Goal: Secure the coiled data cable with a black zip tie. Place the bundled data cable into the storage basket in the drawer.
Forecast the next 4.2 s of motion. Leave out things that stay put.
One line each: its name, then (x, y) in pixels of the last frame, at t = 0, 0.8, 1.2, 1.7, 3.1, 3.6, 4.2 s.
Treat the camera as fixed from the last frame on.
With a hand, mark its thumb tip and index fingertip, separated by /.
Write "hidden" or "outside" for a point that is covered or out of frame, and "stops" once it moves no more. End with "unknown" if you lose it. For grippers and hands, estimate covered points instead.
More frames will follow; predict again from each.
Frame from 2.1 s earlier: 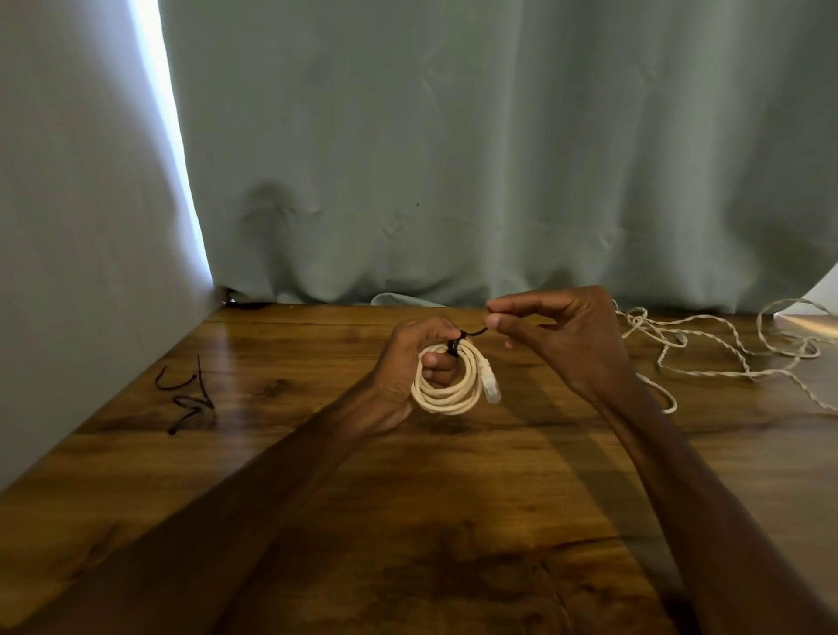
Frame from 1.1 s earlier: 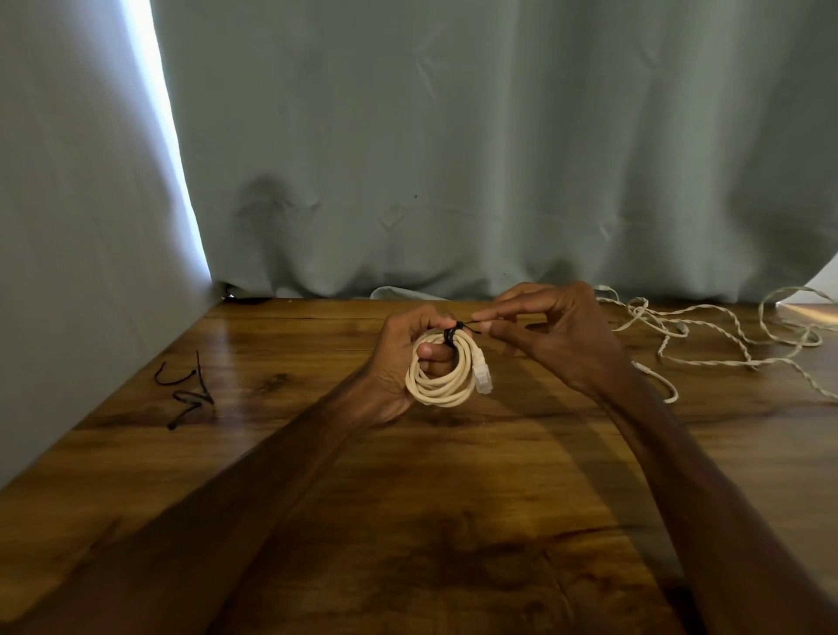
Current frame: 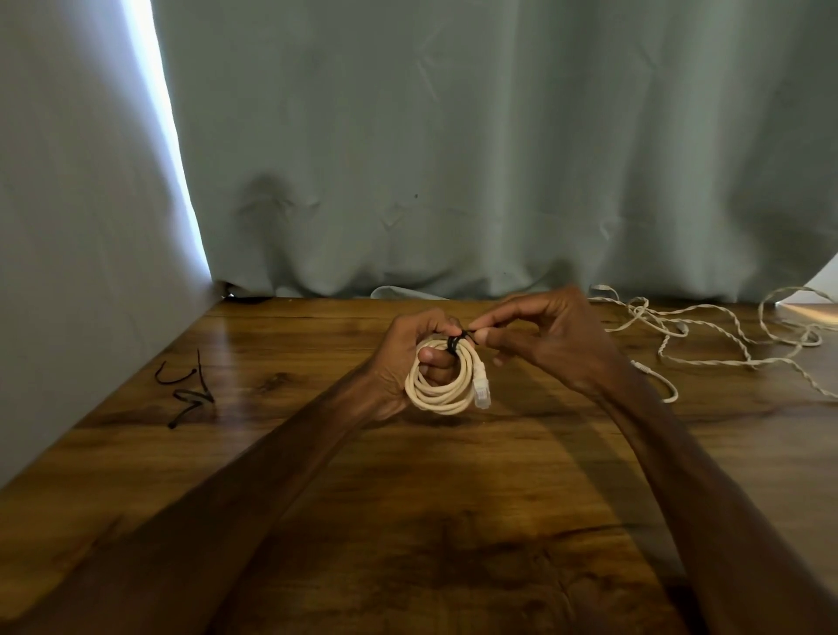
coiled white data cable: (444, 381) (448, 383) (451, 369) (497, 377) outside outside outside
black zip tie: (457, 339) (459, 342) (450, 333) (513, 343) outside outside outside
left hand: (458, 334)/(459, 344) (454, 334)/(457, 350) (439, 308)/(453, 321) (455, 308)/(471, 332) outside outside outside
right hand: (485, 337)/(478, 325) (484, 342)/(473, 315) (474, 330)/(465, 352) (500, 368)/(496, 353) outside outside outside

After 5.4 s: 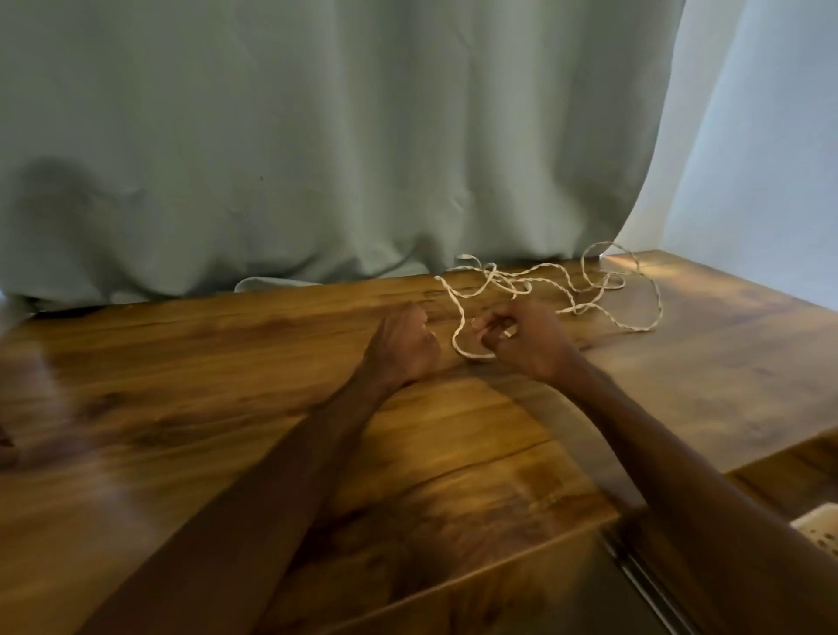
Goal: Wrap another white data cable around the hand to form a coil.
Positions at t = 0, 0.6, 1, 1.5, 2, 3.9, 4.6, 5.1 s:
twisted white data cable: (583, 308) (566, 319) (557, 321) (555, 336) (487, 239) (431, 317) (335, 219) (352, 249)
twisted white data cable: (524, 272) (524, 272) (464, 274) (444, 279) (436, 276) (497, 253) stops
left hand: (430, 335)/(424, 325) (448, 304)/(437, 313) (402, 300)/(411, 296) (371, 301)/(381, 299) (392, 296)/(352, 282) (461, 301)/(460, 298) (326, 230)/(345, 238) (357, 244)/(374, 265)
right hand: (489, 338)/(477, 333) (479, 328)/(483, 318) (477, 317)/(471, 320) (481, 300)/(471, 297) (490, 264)/(500, 228) (485, 305)/(492, 283) (479, 325)/(483, 296) (508, 255)/(497, 235)

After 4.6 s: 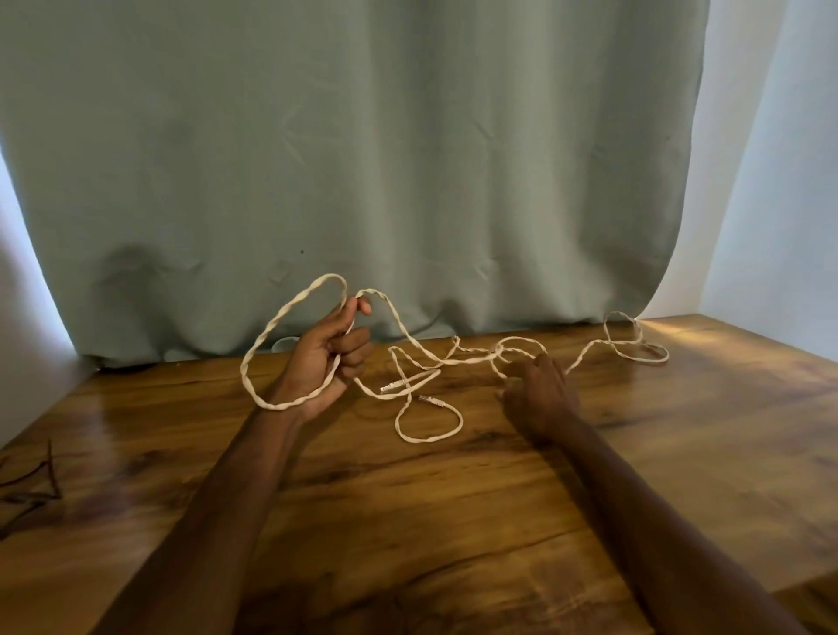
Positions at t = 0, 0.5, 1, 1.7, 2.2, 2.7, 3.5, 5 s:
twisted white data cable: (360, 299) (377, 322) (377, 332) (311, 315) (371, 338) (360, 348) (410, 397) (405, 433)
twisted white data cable: (498, 351) (498, 351) (498, 351) (491, 348) (573, 340) stops
left hand: (353, 306)/(369, 314) (380, 318)/(396, 338) (403, 314)/(415, 341) (303, 308)/(298, 328) (375, 317)/(369, 345) (378, 343)/(371, 368) (357, 361)/(348, 392) (347, 347)/(349, 380)
right hand: (503, 394)/(507, 364) (528, 329)/(515, 311) (421, 401)/(400, 357) (400, 426)/(392, 403) (506, 396)/(509, 400) (476, 375)/(461, 362) (450, 330)/(444, 359) (379, 355)/(365, 326)

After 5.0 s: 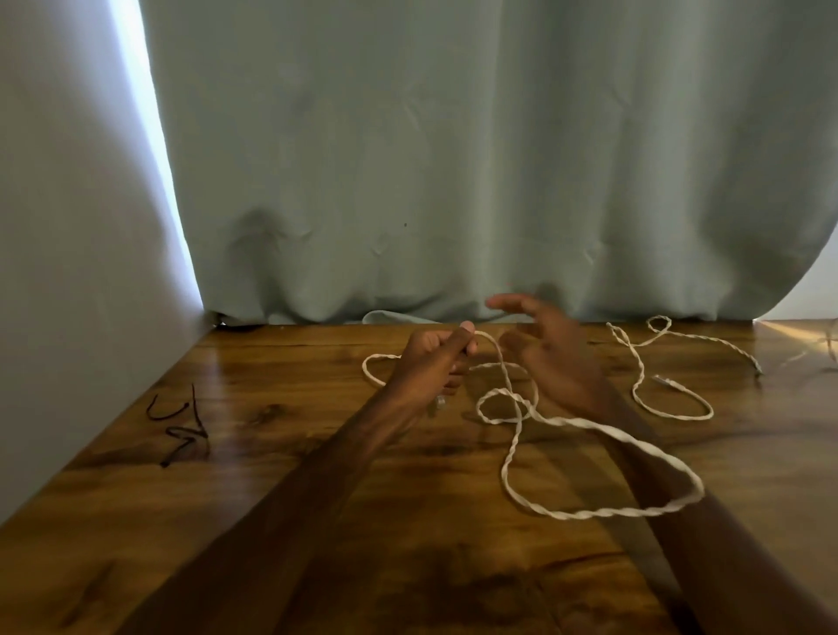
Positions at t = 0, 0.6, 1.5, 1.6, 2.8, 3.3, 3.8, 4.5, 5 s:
twisted white data cable: (530, 415) (524, 425) (518, 467) (516, 467) (504, 434) (504, 423) (503, 403) (481, 391) (486, 387)
left hand: (470, 322)/(473, 355) (439, 304)/(449, 323) (496, 339)/(527, 331) (498, 350)/(526, 329) (410, 354)/(429, 337) (463, 336)/(450, 398) (493, 351)/(511, 371) (479, 344)/(497, 336) (473, 350)/(482, 340)
right hand: (502, 332)/(489, 302) (478, 381)/(475, 380) (488, 349)/(472, 345) (478, 353)/(465, 351) (465, 370)/(449, 377) (475, 348)/(465, 352) (502, 352)/(490, 362) (495, 424)/(483, 427) (503, 389)/(513, 414)

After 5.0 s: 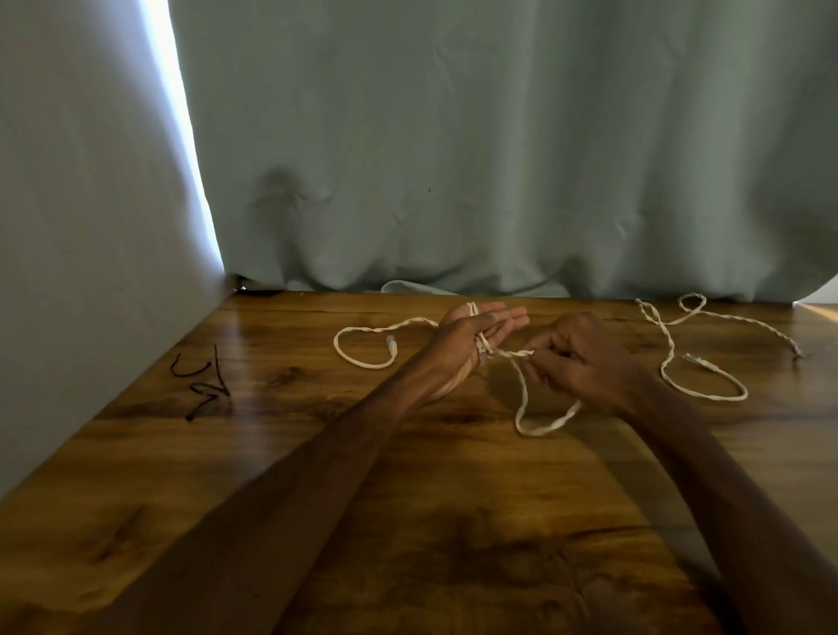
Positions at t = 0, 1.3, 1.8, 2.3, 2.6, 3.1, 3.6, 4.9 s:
twisted white data cable: (511, 356) (528, 355) (564, 359) (524, 354) (510, 335) (513, 340) (535, 333) (510, 336)
left hand: (497, 320)/(507, 310) (535, 320)/(499, 347) (576, 333)/(562, 378) (564, 308)/(598, 304) (524, 297)/(548, 303) (519, 300)/(519, 296) (546, 301)/(560, 328) (490, 259)/(474, 310)
right hand: (530, 357)/(539, 384) (573, 357)/(551, 368) (604, 328)/(595, 339) (537, 364)/(533, 357) (550, 381)/(549, 393) (547, 406)/(545, 422) (551, 380)/(540, 365) (548, 353)/(535, 351)

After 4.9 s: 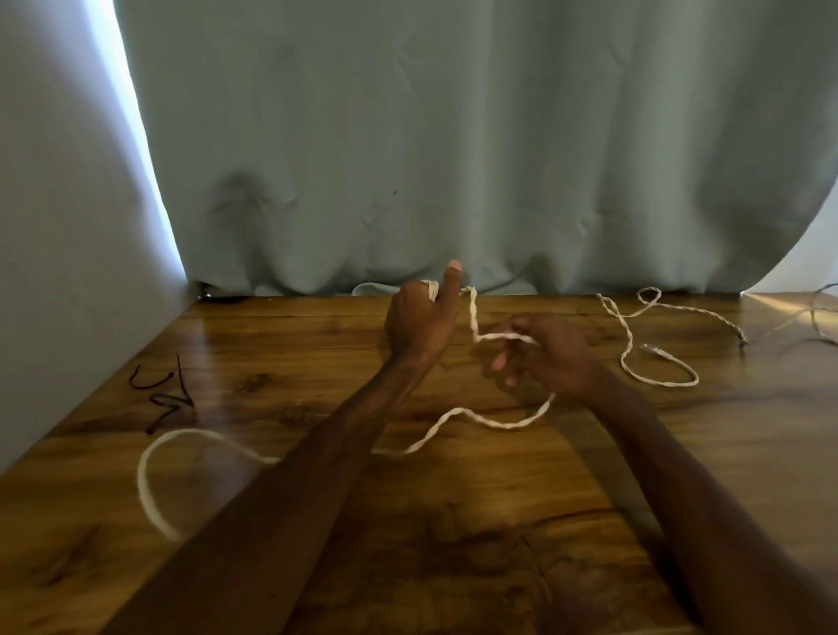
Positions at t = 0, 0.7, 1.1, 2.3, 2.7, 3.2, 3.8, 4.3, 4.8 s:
twisted white data cable: (475, 334) (501, 318) (473, 333) (598, 390) (495, 348) (488, 343) (447, 338) (445, 321) (466, 326)
left hand: (454, 260)/(440, 310) (474, 304)/(468, 351) (465, 314)/(465, 362) (517, 362)/(499, 364) (512, 356)/(498, 378) (508, 311)/(533, 303) (443, 305)/(445, 295) (451, 316)/(452, 296) (465, 306)/(467, 347)
right hand: (513, 349)/(501, 348) (542, 335)/(541, 312) (470, 308)/(468, 322) (516, 332)/(526, 331) (504, 310)/(504, 318) (496, 344)/(487, 343) (461, 353)/(460, 377) (462, 347)/(456, 365) (479, 328)/(459, 337)

